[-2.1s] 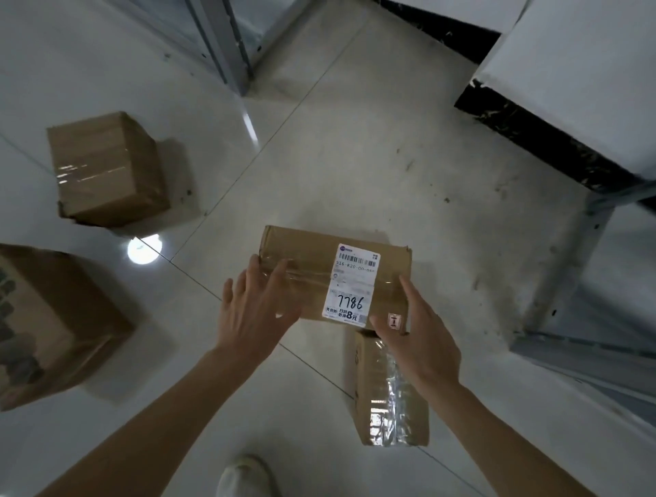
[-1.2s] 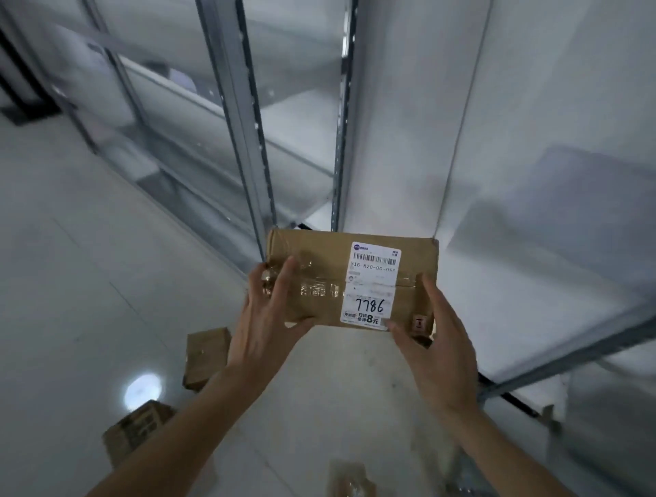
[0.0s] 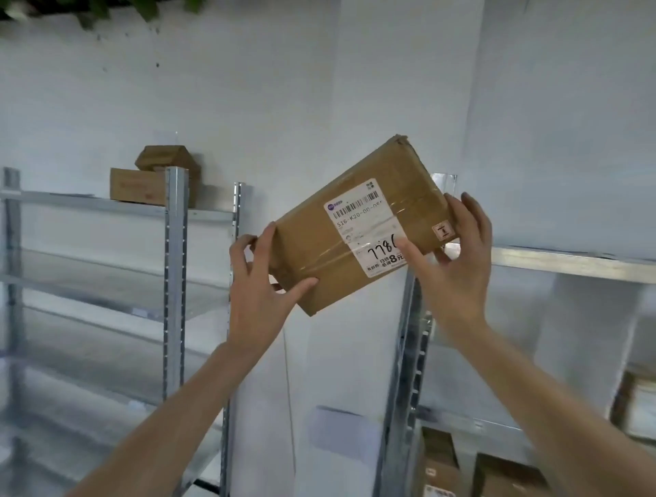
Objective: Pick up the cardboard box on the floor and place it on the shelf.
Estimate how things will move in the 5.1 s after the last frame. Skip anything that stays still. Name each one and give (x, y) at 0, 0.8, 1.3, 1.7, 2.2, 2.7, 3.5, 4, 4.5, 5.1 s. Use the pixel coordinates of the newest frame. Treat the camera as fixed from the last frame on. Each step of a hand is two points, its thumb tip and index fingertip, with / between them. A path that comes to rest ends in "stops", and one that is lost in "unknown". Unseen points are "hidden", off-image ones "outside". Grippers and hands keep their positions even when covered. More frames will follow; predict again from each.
long cardboard box with white 7786 label: (359, 225) (608, 267) outside (635, 344) (570, 359) (575, 369) (497, 353) (493, 354) (480, 350) (469, 339)
left hand: (315, 281)/(274, 226) (565, 302)/(540, 272) (650, 351)/(615, 286) (616, 378)/(612, 318) (555, 394)/(554, 339) (567, 401)/(558, 351) (494, 382)/(487, 337) (489, 382)/(477, 337) (477, 399)/(473, 352) (460, 382)/(462, 340)
right hand: (401, 241)/(444, 199) outside outside outside (589, 408)/(614, 345) (593, 412)/(612, 356) (509, 388)/(527, 342) (503, 388)/(519, 346) (493, 406)/(500, 359) (480, 386)/(491, 348)

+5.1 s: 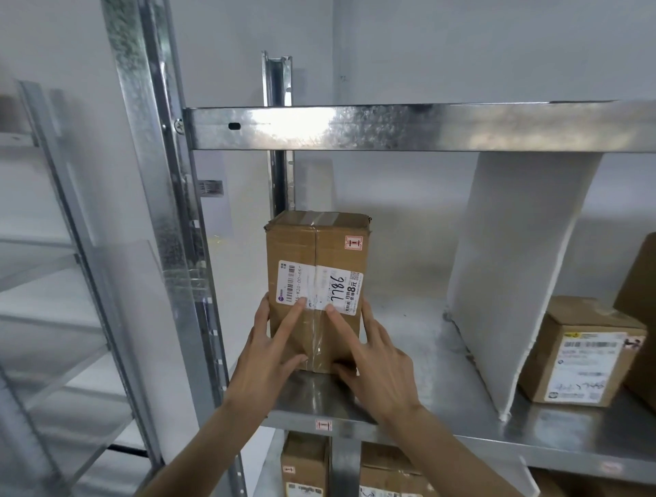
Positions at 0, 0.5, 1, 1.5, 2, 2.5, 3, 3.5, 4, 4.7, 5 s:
small taped cardboard box with red-edged label: hidden hidden hidden hidden outside outside outside outside outside (54, 484) outside
left hand: (308, 356)/(295, 296) (308, 357)/(293, 297) (298, 362)/(269, 294) outside outside outside outside outside outside outside outside
right hand: (331, 360)/(337, 304) (339, 362)/(343, 308) (325, 387)/(334, 313) outside outside outside outside outside outside outside/(85, 480) outside

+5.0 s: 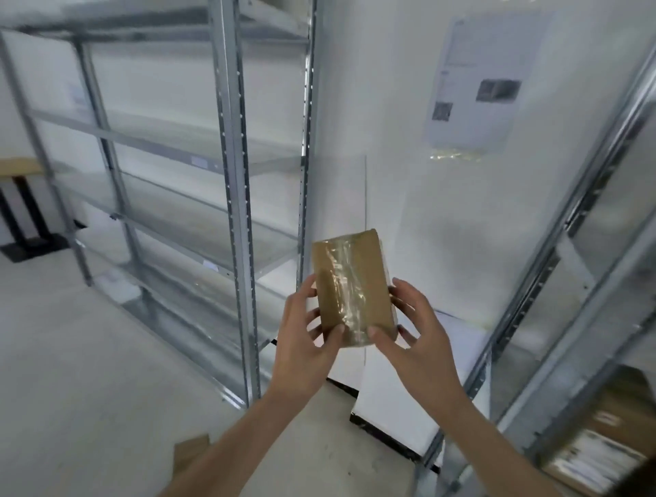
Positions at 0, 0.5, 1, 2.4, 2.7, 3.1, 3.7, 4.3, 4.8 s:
small taped cardboard box with red-edged label: (354, 288) (540, 77) hidden hidden hidden hidden hidden hidden hidden
left hand: (340, 329)/(321, 280) (541, 171)/(403, 79) unknown
right hand: (373, 331)/(391, 286) (559, 178)/(603, 72) unknown

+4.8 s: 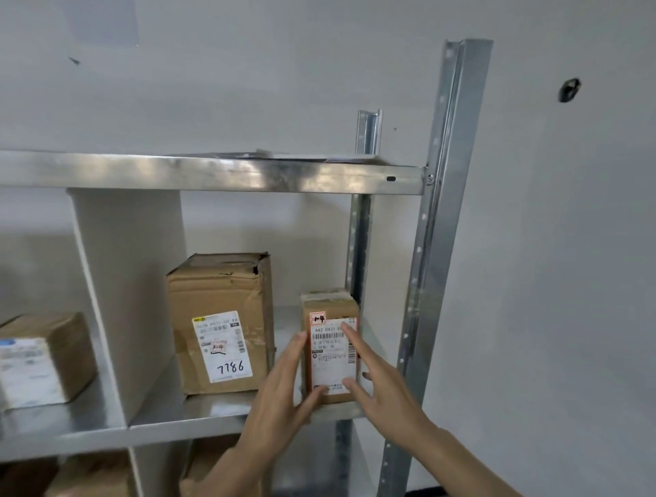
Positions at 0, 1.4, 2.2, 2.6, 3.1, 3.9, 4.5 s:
small taped cardboard box with red-edged label: (331, 346) (330, 324) (329, 327) (329, 327) hidden hidden hidden
left hand: (328, 389)/(304, 329) (317, 371)/(315, 325) (308, 372)/(305, 331) (198, 377)/(191, 325) unknown
right hand: (342, 380)/(343, 323) (336, 366)/(335, 321) (336, 377)/(345, 330) (228, 368)/(233, 307) unknown

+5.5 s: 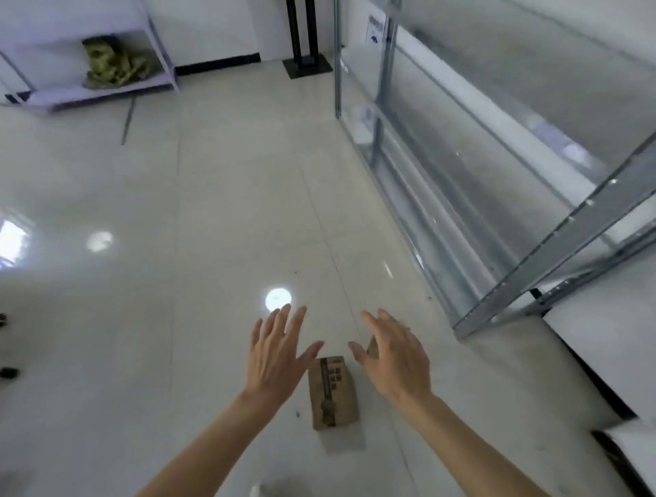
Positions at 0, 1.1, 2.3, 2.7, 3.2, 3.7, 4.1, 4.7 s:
cardboard box with black printed graphics: (332, 391) (330, 382) (456, 12) hidden hidden hidden hidden hidden
left hand: (321, 342)/(302, 309) (320, 387)/(306, 354) (329, 73)/(292, 76) unknown
right hand: (349, 341)/(364, 310) (331, 373)/(352, 350) (576, 65)/(618, 29) unknown

